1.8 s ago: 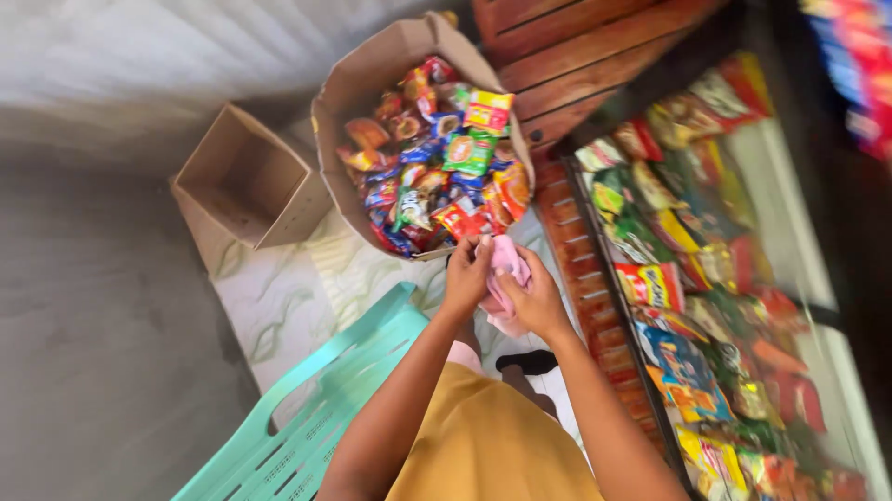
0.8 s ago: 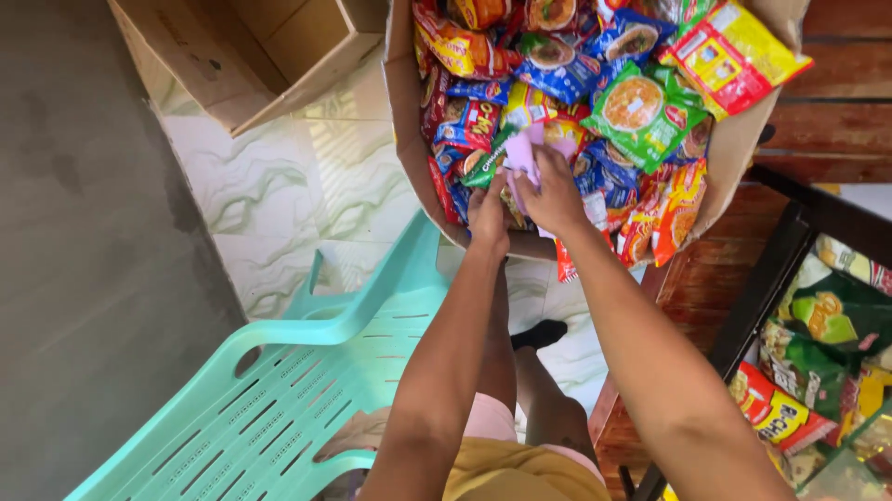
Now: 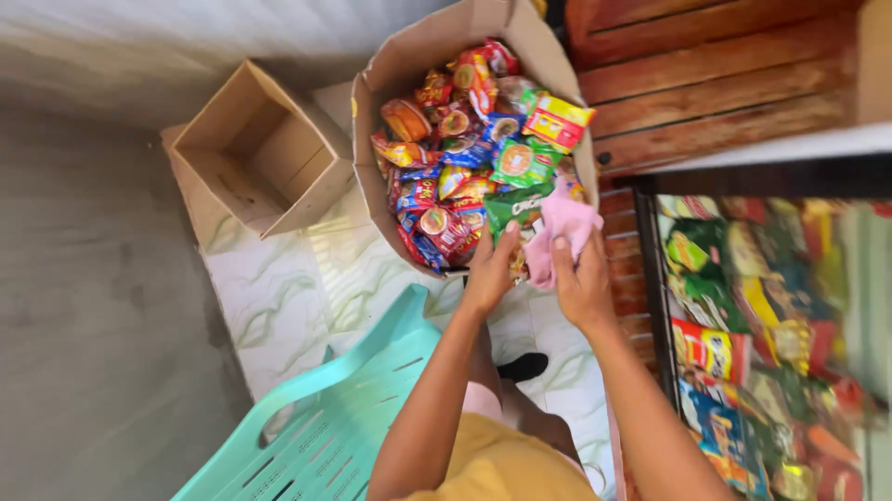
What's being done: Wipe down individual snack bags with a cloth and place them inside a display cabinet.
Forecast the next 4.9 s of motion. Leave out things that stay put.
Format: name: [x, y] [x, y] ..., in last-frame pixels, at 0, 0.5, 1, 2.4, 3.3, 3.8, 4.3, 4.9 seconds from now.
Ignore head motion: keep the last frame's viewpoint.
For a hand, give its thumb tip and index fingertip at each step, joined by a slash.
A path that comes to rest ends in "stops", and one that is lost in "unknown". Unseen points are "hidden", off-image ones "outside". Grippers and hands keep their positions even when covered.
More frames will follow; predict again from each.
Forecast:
green Chicharron snack bag: [516, 216] outside hidden hidden hidden hidden hidden hidden
left hand: [512, 227]/[513, 211] outside unknown

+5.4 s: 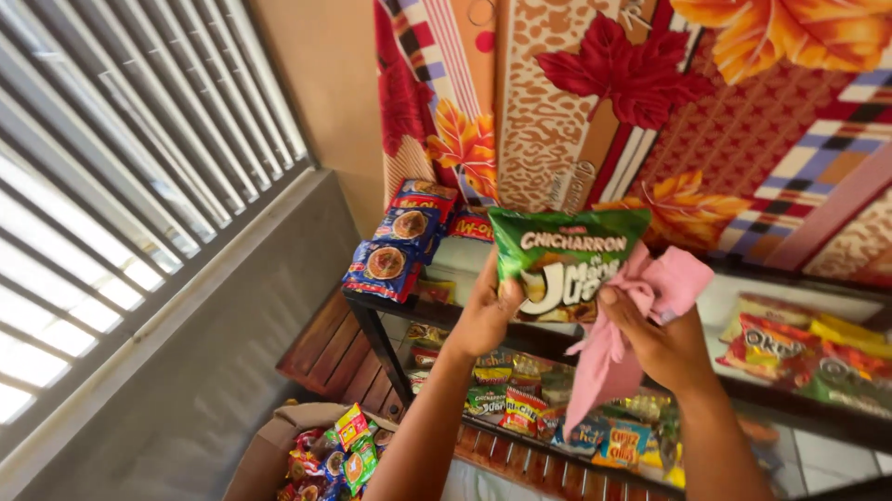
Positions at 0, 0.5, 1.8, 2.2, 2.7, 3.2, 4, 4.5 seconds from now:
pink cloth: [634, 317] outside [817, 461] [841, 432] [850, 427] [820, 430] [468, 456] [393, 497]
green Chicharron snack bag: [564, 262] [733, 460] [769, 374] [776, 371] [782, 366] [763, 355] stops
left hand: [516, 285]/[518, 236] [701, 485]/[699, 434] [743, 395]/[725, 375] [767, 400]/[732, 369] [776, 403]/[715, 355] [752, 404]/[712, 366] [449, 458]/[454, 459] outside
right hand: [610, 291]/[610, 294] outside [800, 444]/[798, 449] [820, 407]/[817, 415] [818, 402]/[810, 408] [774, 402]/[764, 404] [464, 454]/[462, 446] [388, 497]/[389, 488]

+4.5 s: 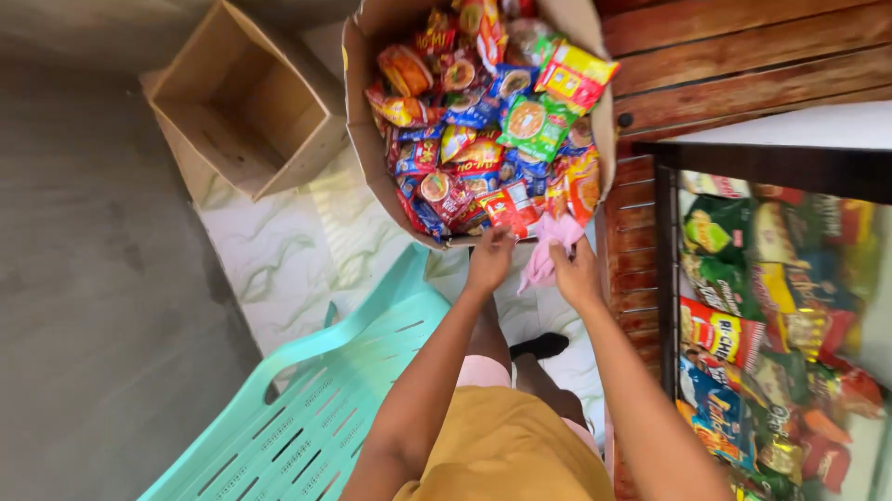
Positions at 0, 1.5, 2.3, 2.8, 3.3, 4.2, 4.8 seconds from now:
pink cloth: [552, 245] [617, 261] hidden hidden hidden hidden hidden
red and yellow Ri-Chee snack bag: [509, 209] [528, 245] outside hidden hidden hidden hidden
left hand: [511, 235]/[508, 230] [527, 267]/[525, 231] unknown
right hand: [550, 242]/[556, 225] [602, 270]/[603, 255] unknown

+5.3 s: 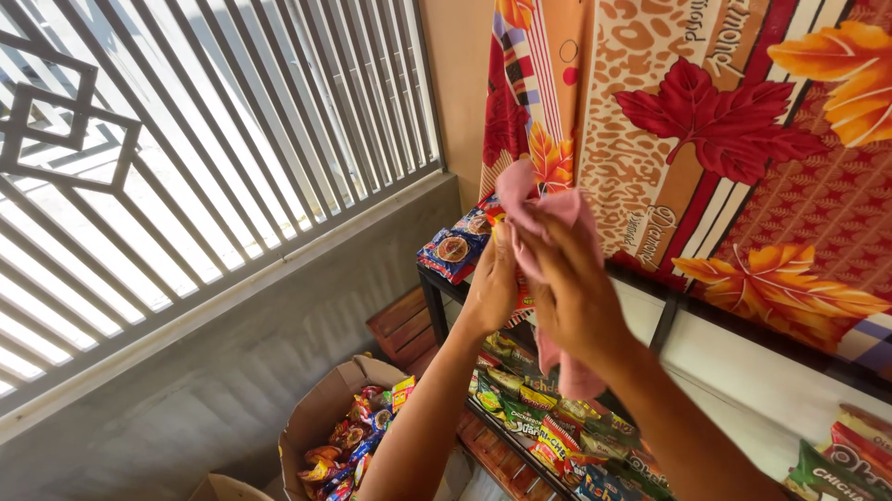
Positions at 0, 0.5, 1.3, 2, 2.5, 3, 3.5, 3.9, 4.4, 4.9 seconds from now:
pink cloth: [551, 237] [574, 293] [544, 317] [574, 324] [584, 305] outside outside outside outside outside
red and yellow Ri-Chee snack bag: [505, 237] [509, 236] [503, 258] [519, 262] [541, 258] [659, 465] outside outside outside outside
left hand: [507, 226]/[537, 221] [451, 218]/[506, 201] [481, 248]/[496, 231] [463, 252]/[490, 237] [517, 273]/[520, 238] [617, 467]/[643, 441] outside outside outside outside
right hand: [535, 263]/[518, 226] [572, 260]/[586, 222] [555, 271]/[558, 233] [573, 265]/[563, 260] [564, 282]/[581, 256] outside/[703, 487] outside outside outside outside

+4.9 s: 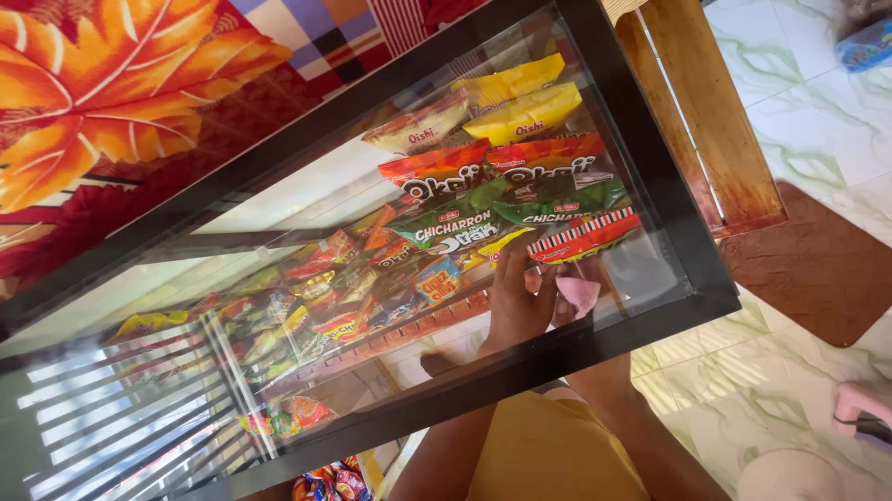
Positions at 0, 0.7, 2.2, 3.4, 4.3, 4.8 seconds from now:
pink cloth: [577, 292] [572, 297] outside outside [287, 468] [279, 446]
left hand: [552, 269]/[535, 233] [552, 273]/[524, 243] outside/[298, 485] outside/[307, 499] [300, 472]/[308, 461] [284, 465]/[281, 465]
right hand: [561, 299]/[574, 258] [557, 316]/[568, 283] outside outside [291, 476]/[286, 467] [286, 445]/[274, 445]

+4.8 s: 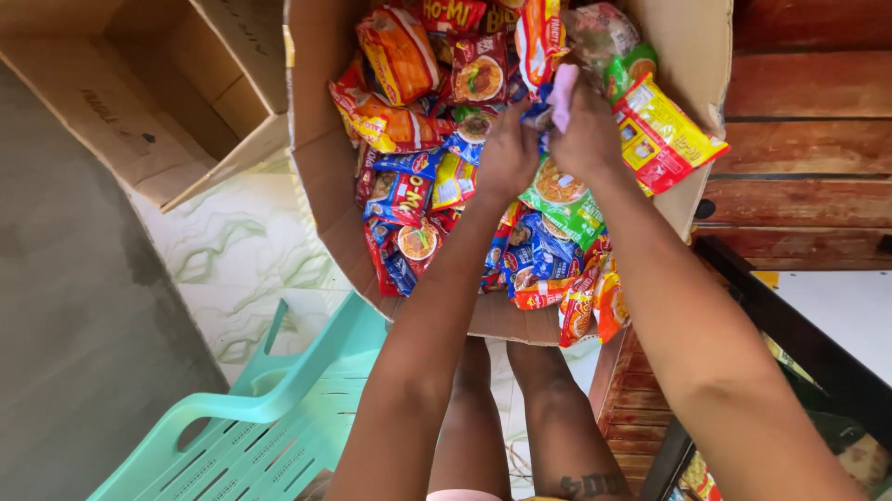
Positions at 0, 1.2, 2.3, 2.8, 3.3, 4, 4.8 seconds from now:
pink cloth: [563, 95] [541, 158] hidden hidden hidden hidden hidden
left hand: [529, 126]/[528, 104] [515, 122]/[488, 102] unknown
right hand: [558, 121]/[572, 81] [546, 174]/[564, 133] unknown

